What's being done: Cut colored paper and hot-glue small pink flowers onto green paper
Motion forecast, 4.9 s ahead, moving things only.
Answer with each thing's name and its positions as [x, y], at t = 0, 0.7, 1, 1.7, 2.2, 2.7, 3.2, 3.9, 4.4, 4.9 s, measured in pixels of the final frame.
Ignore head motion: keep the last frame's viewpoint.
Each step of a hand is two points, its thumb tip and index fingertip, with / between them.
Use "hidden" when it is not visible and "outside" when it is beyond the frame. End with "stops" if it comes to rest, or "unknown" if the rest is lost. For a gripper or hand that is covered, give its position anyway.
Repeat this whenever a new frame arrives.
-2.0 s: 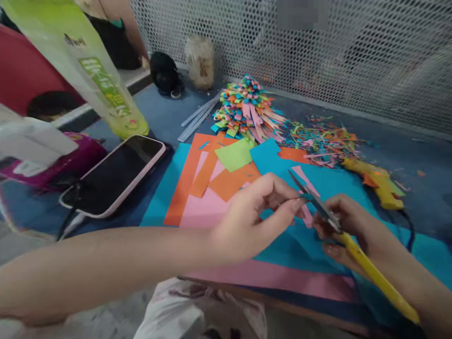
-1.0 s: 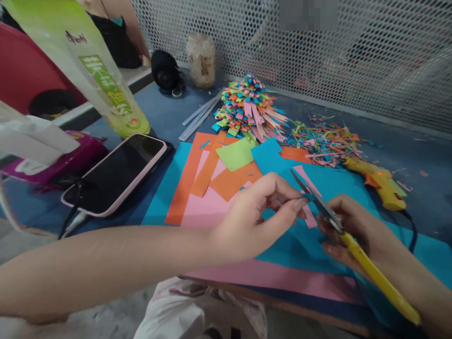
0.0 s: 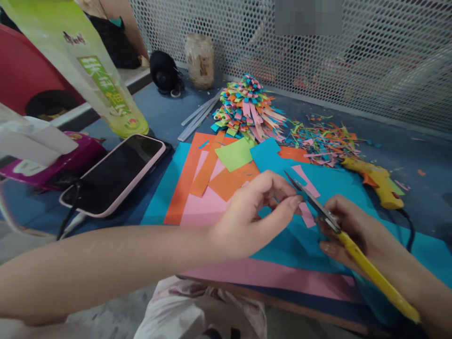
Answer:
scissors with yellow and red handles: [340, 234] [341, 234] [341, 234] [341, 234] [341, 234] [340, 234] [349, 219] [345, 234] [344, 237] [348, 235]
tiny blue paper cutout: [302, 196] [300, 196] [299, 195] [300, 195] [299, 195] [299, 194] [303, 200] [303, 227] [303, 225] [307, 223]
left hand: [304, 200]/[292, 204] [302, 195]/[290, 199] [300, 194]/[289, 200] [303, 197]/[291, 202] [299, 195]/[291, 201] [298, 193]/[291, 199] [303, 198]/[296, 205] [301, 233]/[300, 237] [298, 228]/[302, 226] [306, 226]/[307, 219]
right hand: [310, 243]/[325, 227] [311, 243]/[329, 229] [310, 239]/[327, 228] [308, 241]/[328, 228] [309, 237]/[328, 230] [311, 237]/[328, 230] [314, 222]/[328, 215] [305, 228]/[323, 214] stops

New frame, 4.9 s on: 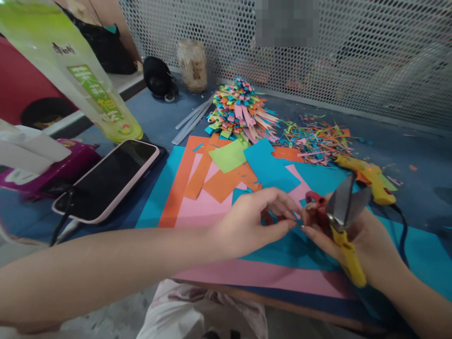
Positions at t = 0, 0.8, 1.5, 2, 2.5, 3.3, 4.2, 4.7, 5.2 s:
scissors with yellow and red handles: [339, 232] [333, 231] [333, 231] [334, 232] [334, 231] [333, 231] [328, 214] [321, 197] [321, 191]
tiny blue paper cutout: [299, 221] [295, 196] [296, 196] [295, 195] [294, 194] [291, 192] [282, 168] [269, 163] [256, 162]
left hand: [298, 224]/[298, 217] [296, 196]/[268, 179] [295, 198]/[270, 181] [296, 197]/[272, 183] [295, 196]/[271, 182] [295, 192]/[271, 180] [284, 184]/[281, 171] [265, 169]/[268, 167] [248, 165]/[255, 165]
right hand: [299, 229]/[316, 213] [299, 231]/[313, 212] [304, 236]/[314, 215] [304, 237]/[316, 219] [303, 240]/[318, 220] [302, 242]/[320, 224] [300, 217]/[325, 211] [306, 203]/[323, 190] unknown

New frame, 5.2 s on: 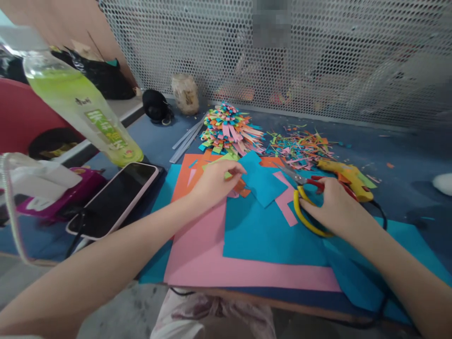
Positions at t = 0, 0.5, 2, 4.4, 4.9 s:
blue paper scrap: [260, 179] [260, 179] [260, 179] [226, 163] [224, 163]
wide orange paper scrap: [240, 187] [240, 187] [240, 187] [203, 188] [204, 189]
left hand: [237, 176]/[244, 176] [233, 175]/[239, 177] [231, 171]/[239, 171] [239, 186]/[242, 188] [241, 187]/[243, 189]

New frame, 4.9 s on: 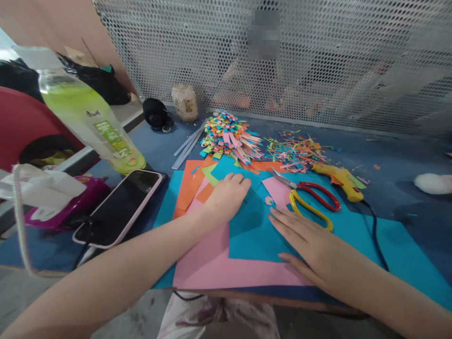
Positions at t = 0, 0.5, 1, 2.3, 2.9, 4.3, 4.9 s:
tiny blue paper cutout: hidden [258, 178] [264, 189] [268, 199] [265, 196] hidden [261, 197]
left hand: [242, 191]/[244, 193] [253, 179]/[256, 179] [263, 194]/[265, 184] [268, 203]/[267, 187] [262, 202]/[265, 188] [252, 197]/[253, 189] [260, 205]/[264, 198]
right hand: [282, 248]/[267, 217] [288, 282]/[271, 272] [265, 198]/[265, 196] [277, 199]/[268, 203] [276, 196]/[272, 202] [267, 200]/[265, 189] [269, 200]/[261, 197]

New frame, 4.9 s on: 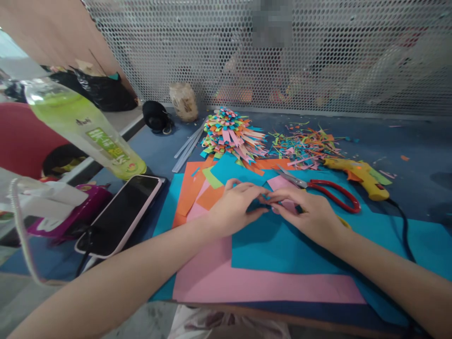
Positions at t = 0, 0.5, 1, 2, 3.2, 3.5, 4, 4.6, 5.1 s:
yellow hot glue gun: [360, 173] [358, 166] [348, 162] [322, 154] [315, 155] [313, 151] [333, 166] [338, 168] [338, 168]
tiny blue paper cutout: [266, 199] [265, 191] [265, 191] [257, 185] [258, 185] [261, 185] [264, 188] [262, 188] [270, 196]
small round pink paper cutout: [271, 204] [277, 209] stops
left hand: [265, 208]/[269, 200] [260, 194]/[266, 194] [260, 192]/[265, 190] [255, 181]/[256, 180] [257, 181]/[257, 181] [260, 183]/[260, 183] [264, 186]/[262, 187] [262, 184]/[259, 183] [269, 198]/[268, 194]
right hand: [275, 202]/[265, 199] [318, 172]/[328, 162] unknown

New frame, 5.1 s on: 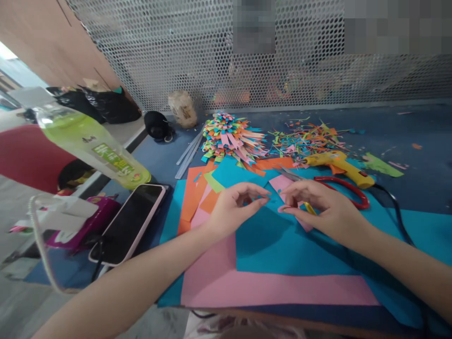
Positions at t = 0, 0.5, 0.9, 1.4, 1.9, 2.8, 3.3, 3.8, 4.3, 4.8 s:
tiny blue paper cutout: [271, 198] [276, 204] [276, 205] [279, 210] [278, 210] [282, 212] hidden hidden hidden hidden
small round pink paper cutout: [282, 209] [282, 209] [280, 211] [281, 212] [280, 213] [283, 214] [280, 221] [277, 220] [280, 212] [280, 211]
left hand: [270, 199]/[269, 196] [274, 206]/[276, 202] [274, 206]/[274, 200] [280, 219]/[278, 201] [276, 214]/[276, 203] [277, 208]/[271, 194] [285, 229]/[281, 204] [285, 231]/[281, 205] [278, 225]/[279, 204] [279, 218]/[270, 196]
right hand: [284, 210]/[281, 196] [283, 211]/[283, 196] [284, 212]/[281, 197] [285, 212]/[282, 197] [284, 213]/[280, 199] [293, 215]/[284, 211] [302, 233]/[285, 230] [304, 235]/[282, 232] [297, 224]/[282, 221] [290, 217]/[279, 212]

